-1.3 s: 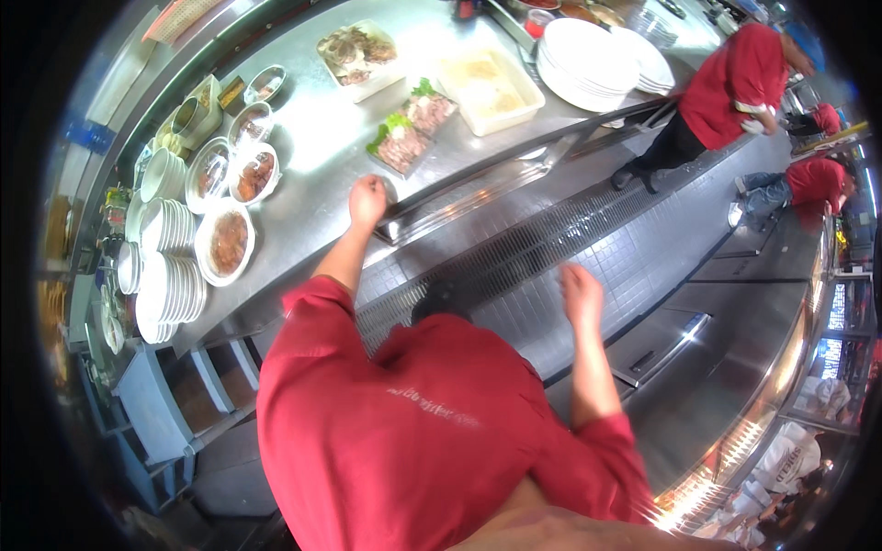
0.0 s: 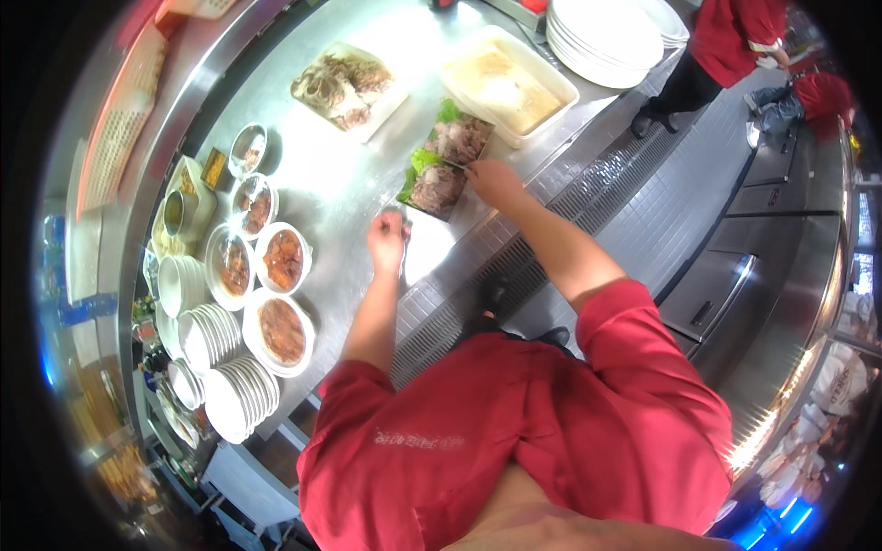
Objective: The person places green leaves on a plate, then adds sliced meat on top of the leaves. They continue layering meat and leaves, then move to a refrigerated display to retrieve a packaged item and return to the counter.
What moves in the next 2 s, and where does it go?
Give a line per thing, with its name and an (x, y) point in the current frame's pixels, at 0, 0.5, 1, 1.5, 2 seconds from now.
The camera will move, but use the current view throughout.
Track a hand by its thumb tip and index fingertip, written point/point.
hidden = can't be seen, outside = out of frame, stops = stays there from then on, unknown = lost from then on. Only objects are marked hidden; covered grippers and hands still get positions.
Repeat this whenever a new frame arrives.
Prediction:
square plate of sliced meat and lettuce: (436, 187) (405, 206) (405, 206) (435, 186) (442, 190)
left hand: (396, 213)/(399, 218) (414, 248)/(415, 246) (519, 252)/(516, 248) (441, 306)/(441, 305) (416, 349)/(415, 349)
right hand: (469, 173)/(476, 177) (579, 289)/(578, 289) (615, 304)/(611, 303) (465, 192)/(467, 180) (476, 175)/(476, 173)

